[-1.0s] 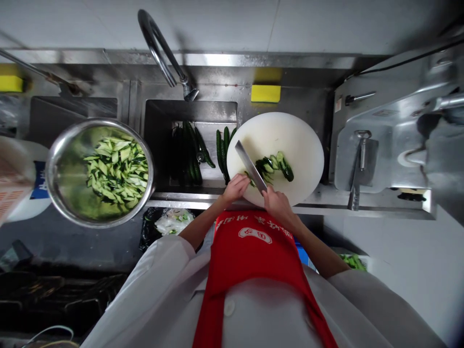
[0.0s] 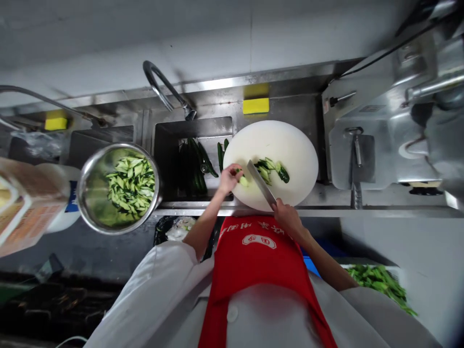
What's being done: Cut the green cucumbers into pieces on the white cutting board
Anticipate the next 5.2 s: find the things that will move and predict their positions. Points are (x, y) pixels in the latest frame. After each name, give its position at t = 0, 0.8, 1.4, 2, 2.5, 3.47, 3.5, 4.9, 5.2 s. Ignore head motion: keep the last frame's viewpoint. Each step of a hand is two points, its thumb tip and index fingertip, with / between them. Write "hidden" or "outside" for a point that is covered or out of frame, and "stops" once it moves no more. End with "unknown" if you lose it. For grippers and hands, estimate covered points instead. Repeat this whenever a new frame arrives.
steel cleaver with black handle: (261, 184) (256, 187) (253, 185) (250, 185) (250, 185) (250, 185) (252, 185) (257, 188) (253, 191)
dark green cucumber piece: (283, 174) (283, 174) (283, 174) (283, 174) (283, 174) (283, 174) (283, 174) (245, 183) (244, 184)
left hand: (244, 169)/(241, 168) (245, 183)/(249, 181) (244, 185)/(248, 182) (242, 186)/(246, 183) (242, 186)/(246, 182) (239, 186)/(242, 183) (238, 184)/(241, 181) (245, 186)/(246, 186) (244, 187)/(249, 185)
right hand: (274, 206)/(277, 207) (272, 209)/(273, 207) (268, 206)/(270, 204) (266, 205)/(269, 204) (264, 205)/(268, 205) (267, 205)/(271, 206) (268, 205)/(272, 206) (272, 209)/(274, 209) (270, 214)/(270, 213)

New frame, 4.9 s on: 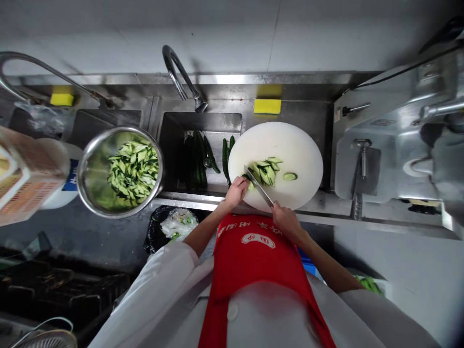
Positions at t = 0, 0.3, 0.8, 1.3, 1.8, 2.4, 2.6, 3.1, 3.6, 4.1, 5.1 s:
steel cleaver with black handle: (260, 188) (256, 190) (250, 181) (247, 176) (244, 173) (244, 174) (244, 174) (241, 169) (238, 180) (267, 179) (254, 179)
pale cucumber end piece: (290, 177) (290, 177) (290, 177) (290, 177) (290, 177) (290, 177) (290, 177) (290, 177) (295, 173) (249, 179) (253, 186)
left hand: (249, 185)/(250, 185) (248, 185)/(253, 184) (248, 185)/(251, 185) (245, 187)/(249, 185) (244, 187)/(248, 185) (244, 187)/(249, 185) (244, 187)/(249, 185) (243, 187)/(247, 185) (304, 177)/(304, 179) (247, 180)/(245, 179) (252, 185)/(255, 185)
right hand: (274, 210)/(275, 210) (271, 215)/(271, 213) (264, 206)/(265, 206) (258, 199)/(259, 198) (255, 198)/(258, 196) (256, 197)/(259, 197) (255, 196)/(258, 196) (254, 191)/(257, 191) (262, 208)/(260, 208) (274, 201)/(276, 203) (267, 204)/(268, 203)

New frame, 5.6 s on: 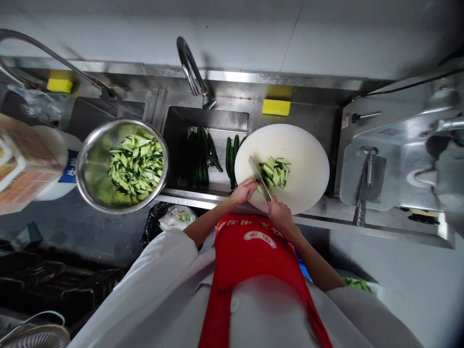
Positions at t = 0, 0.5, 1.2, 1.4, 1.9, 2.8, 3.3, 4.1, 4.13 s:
steel cleaver with black handle: (260, 178) (260, 179) (257, 177) (260, 176) (257, 164) (308, 196) (322, 183) (278, 173) (279, 173)
left hand: (257, 187)/(261, 187) (256, 188)/(260, 187) (256, 188)/(260, 187) (257, 188)/(260, 187) (257, 188)/(259, 187) (273, 200)/(280, 176) (283, 193)/(282, 170) (287, 189)/(285, 170) (286, 188)/(285, 169)
right hand: (271, 204)/(272, 204) (270, 205)/(272, 204) (267, 201)/(269, 202) (269, 201)/(270, 202) (266, 188)/(267, 189) (328, 224)/(331, 220) (320, 202)/(324, 209) (276, 196)/(280, 200) (275, 195)/(279, 200)

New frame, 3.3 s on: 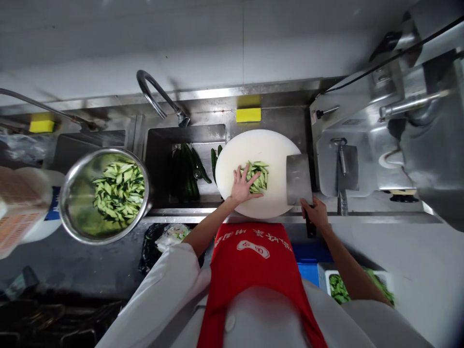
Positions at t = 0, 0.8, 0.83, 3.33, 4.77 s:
steel cleaver with black handle: (299, 180) (256, 177) (257, 177) (260, 183) (250, 187)
faucet lever: (185, 122) (185, 122) (185, 122) (185, 122) (177, 128)
right hand: (299, 199)/(305, 204) (256, 199)/(261, 203) (255, 199)/(260, 203) (252, 208)/(260, 208) (185, 132)/(186, 124)

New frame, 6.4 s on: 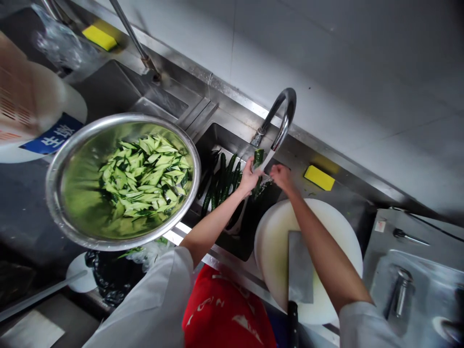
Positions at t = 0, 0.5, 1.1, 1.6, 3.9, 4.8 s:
steel cleaver with black handle: (300, 267) (300, 267) (299, 263) (322, 271) outside hidden
metal vegetable peeler: (402, 293) (402, 293) (402, 293) (402, 293) (443, 342) outside
long green cucumber: (256, 166) (258, 177) (268, 217) (290, 259) outside outside
faucet lever: (252, 148) (256, 146) (261, 145) (261, 145) (261, 145) hidden
left hand: (265, 164)/(259, 158) (264, 181)/(263, 170) (270, 221)/(273, 213) (305, 272)/(308, 265) outside outside

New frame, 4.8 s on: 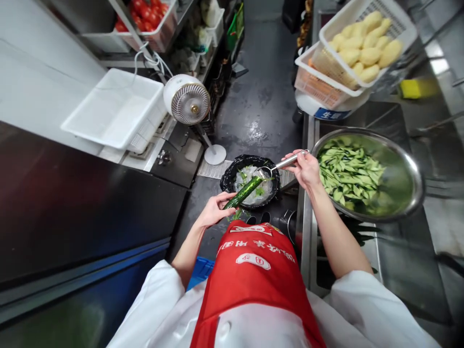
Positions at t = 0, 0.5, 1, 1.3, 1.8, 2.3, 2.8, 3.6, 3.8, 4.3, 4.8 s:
metal vegetable peeler: (283, 163) (260, 162) (255, 156) (270, 142) (264, 145) (259, 149) (255, 154) (264, 147) (272, 140) (339, 215) outside
long green cucumber: (243, 193) (241, 180) (236, 175) (233, 175) (232, 175) (233, 176) (233, 180) (232, 181) (231, 181) (260, 186) (338, 259)
left hand: (237, 210)/(238, 195) (240, 188)/(238, 180) (238, 182)/(235, 178) (231, 184)/(230, 180) (230, 178)/(230, 175) (230, 179)/(230, 176) (230, 179)/(232, 178) (230, 185)/(233, 180) (227, 191)/(231, 181) (259, 184)/(266, 185) (347, 266)/(332, 264)
right hand: (299, 154)/(297, 155) (271, 149)/(267, 149) (266, 143)/(262, 145) (278, 134)/(276, 135) (273, 135)/(271, 136) (269, 138)/(267, 139) (263, 144)/(259, 145) (272, 137)/(269, 138) (272, 138)/(270, 137) (355, 217)/(357, 214) outside

